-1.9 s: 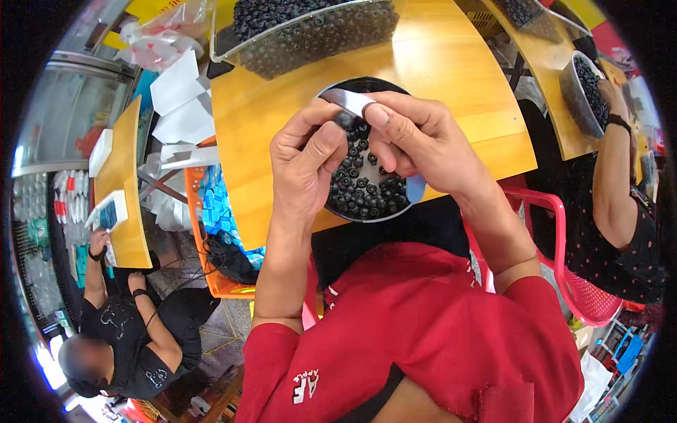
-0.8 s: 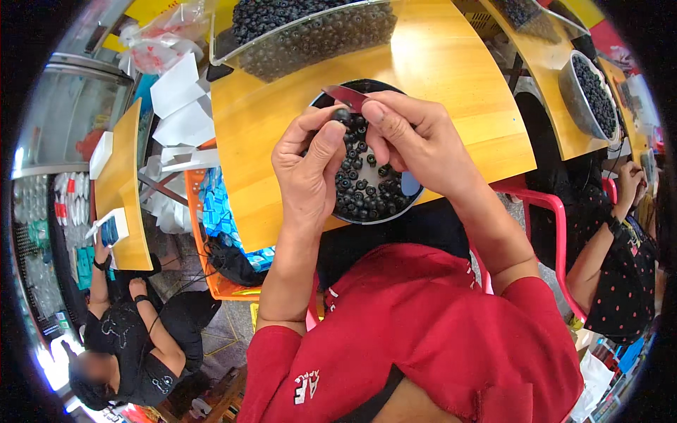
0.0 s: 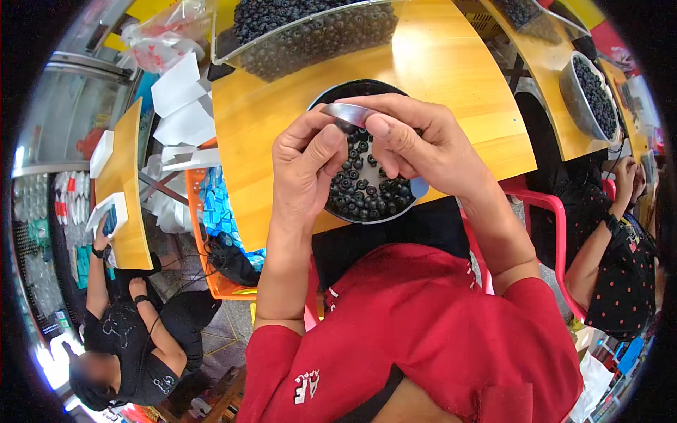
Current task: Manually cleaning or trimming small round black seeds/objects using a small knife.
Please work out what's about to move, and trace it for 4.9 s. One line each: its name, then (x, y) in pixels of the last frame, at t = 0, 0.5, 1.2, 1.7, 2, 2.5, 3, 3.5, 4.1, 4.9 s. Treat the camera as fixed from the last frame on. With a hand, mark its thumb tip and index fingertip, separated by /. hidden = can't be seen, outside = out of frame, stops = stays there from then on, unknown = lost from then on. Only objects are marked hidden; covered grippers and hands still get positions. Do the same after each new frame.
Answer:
small knife with blue handle: (370, 116) (396, 115) (423, 71) (401, 78) (407, 92) (437, 95) (411, 113) (403, 117) (373, 123) (374, 116)
small round black seed: (345, 125) (354, 130) (224, 234) hidden hidden hidden hidden hidden hidden hidden
small round black seed: hidden hidden hidden hidden hidden hidden (369, 129) (359, 132) (351, 130) (353, 127)
left hand: (332, 130)/(341, 114) (348, 142)/(352, 126) (208, 234)/(228, 232) (256, 330)/(264, 329) (231, 277)/(229, 272) (373, 161)/(372, 155) (373, 141)/(371, 115) (364, 148)/(362, 121) (353, 135)/(354, 121) (350, 138)/(351, 119)
right hand: (379, 115)/(346, 105) (368, 118)/(349, 99) (413, 69)/(393, 58) (395, 74)/(374, 65) (399, 85)/(372, 79) (430, 91)/(404, 82) (378, 114)/(366, 97) (374, 122)/(355, 108) (380, 123)/(355, 103) (382, 117)/(354, 104)

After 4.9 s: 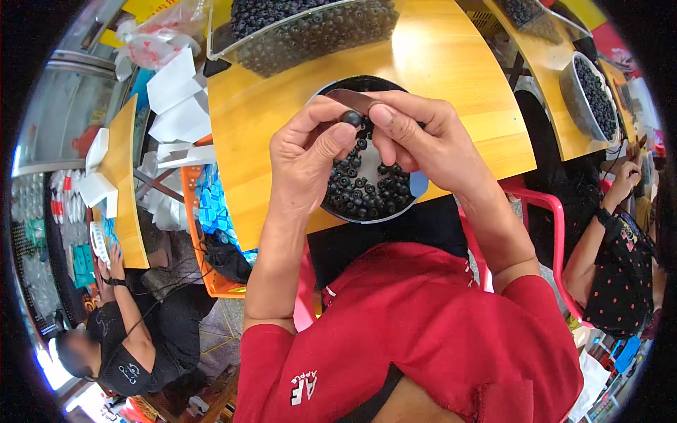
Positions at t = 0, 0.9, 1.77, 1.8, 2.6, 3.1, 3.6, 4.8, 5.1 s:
small knife with blue handle: (373, 108) (380, 104) (376, 108) (377, 103) (376, 110) (407, 101) (399, 103) (436, 91) (438, 94)
left hand: (348, 131)/(349, 111) (355, 129)/(354, 112) (348, 123)/(346, 105) (347, 125)/(346, 106) (337, 121)/(336, 98) (340, 121)/(338, 94) (345, 129)/(341, 106) (359, 158)/(347, 156) (370, 156)/(364, 144)
right hand: (382, 108)/(352, 96) (382, 108)/(355, 92) (376, 106)/(347, 96) (377, 105)/(347, 95) (376, 107)/(345, 92) (370, 102)/(355, 90) (374, 103)/(361, 105) (416, 85)/(389, 88) (416, 89)/(390, 92)

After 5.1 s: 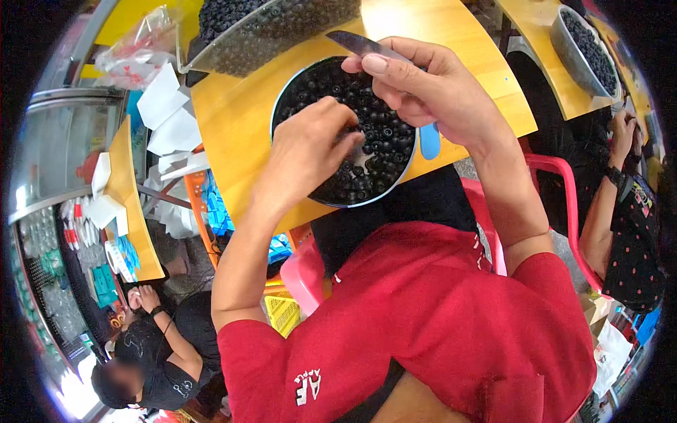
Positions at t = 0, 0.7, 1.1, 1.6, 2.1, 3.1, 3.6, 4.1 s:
small knife with blue handle: (402, 60) (378, 77) (373, 78) (376, 73) (368, 71) (340, 77) (334, 84) (336, 85)
small round black seed: hidden (327, 97) (325, 100) (324, 89) (325, 82) (307, 94) stops
left hand: (353, 138)/(344, 127) (334, 119)/(319, 89) (323, 111)/(315, 92) (317, 98)/(308, 78) (320, 92)/(314, 72) (306, 105)/(311, 90) (305, 106)/(307, 89) (302, 111)/(303, 88)
right hand: (374, 59)/(352, 68) (340, 93)/(336, 82) (334, 89)/(331, 80) (344, 73)/(336, 57) (341, 65)/(327, 61) (338, 81)/(313, 65) (340, 87)/(313, 77) (337, 88)/(309, 76)

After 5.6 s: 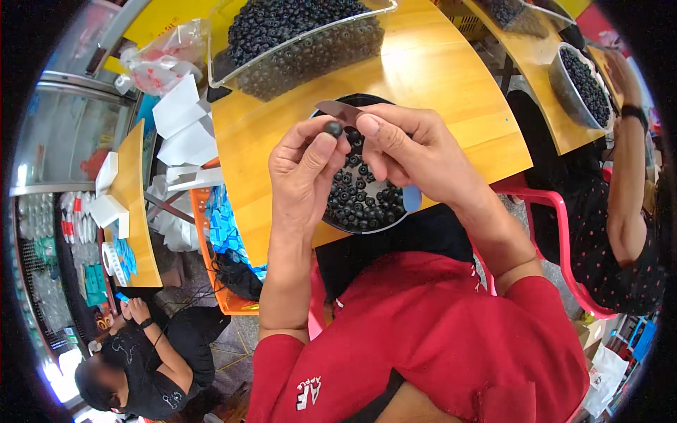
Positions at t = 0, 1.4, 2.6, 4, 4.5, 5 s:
small knife with blue handle: (363, 118) (389, 123) (354, 133) (385, 118) (403, 113) (434, 102)
small round black seed: (333, 129) (340, 142) (329, 142) (338, 130) (344, 121) hidden
left hand: (328, 141)/(331, 122) (336, 148)/(330, 110) (325, 146)/(326, 125) (337, 138)/(326, 99) (339, 133)/(341, 91) (370, 175)/(369, 166)
right hand: (366, 120)/(340, 122) (354, 129)/(351, 127) (353, 132)/(329, 120) (353, 124)/(351, 112) (376, 113)/(362, 115) (412, 101)/(394, 105)

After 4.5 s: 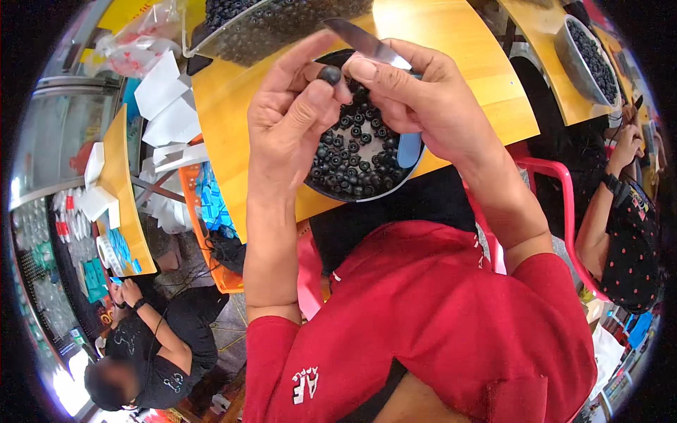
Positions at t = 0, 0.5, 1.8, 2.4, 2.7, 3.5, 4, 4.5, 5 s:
small knife with blue handle: (400, 63) (436, 52) (400, 73) (355, 77) (359, 75) (350, 78) (347, 72) (350, 69) (345, 80)
small round black seed: hidden hidden (340, 88) (328, 89) (323, 83) (316, 90) (323, 82) (325, 89) (320, 91)
left hand: (323, 87)/(325, 43) (363, 138)/(362, 128) (333, 95)/(338, 77) (317, 99)/(321, 79) (313, 94)/(318, 74) (307, 99)/(313, 77) (315, 90)/(317, 76) (314, 96)/(321, 80) (313, 96)/(315, 79)
right hand: (367, 63)/(350, 68) (409, 49)/(388, 56) (365, 74)/(343, 69) (360, 79)/(327, 68) (367, 73)/(326, 68) (354, 75)/(321, 73) (352, 71)/(321, 64) (353, 73)/(331, 80) (349, 76)/(317, 70)

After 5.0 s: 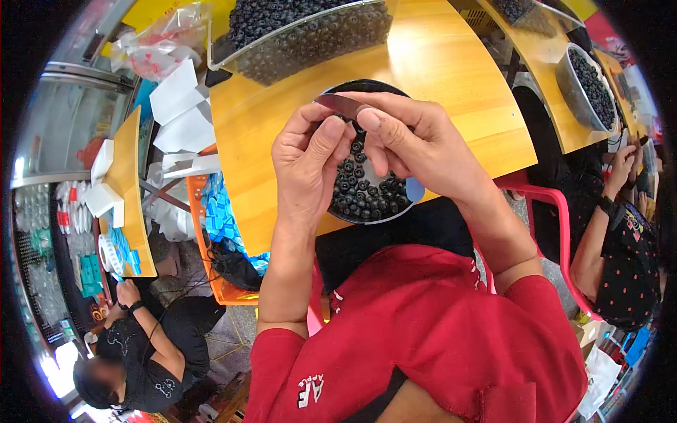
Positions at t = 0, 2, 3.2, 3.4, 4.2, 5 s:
small knife with blue handle: (364, 111) (377, 96) (368, 110) (368, 109) (370, 105) (371, 95)
small round black seed: (338, 118) (344, 110) (339, 119) (342, 118) (342, 112) (338, 100)
left hand: (333, 123)/(335, 107) (335, 117)/(340, 101) (328, 129)/(333, 110) (331, 125)/(335, 108) (331, 119)/(334, 104) (328, 110)/(335, 92)
right hand: (368, 109)/(338, 99) (362, 106)/(343, 93) (368, 115)/(339, 100) (371, 114)/(342, 99) (370, 109)/(342, 96) (373, 100)/(349, 111)

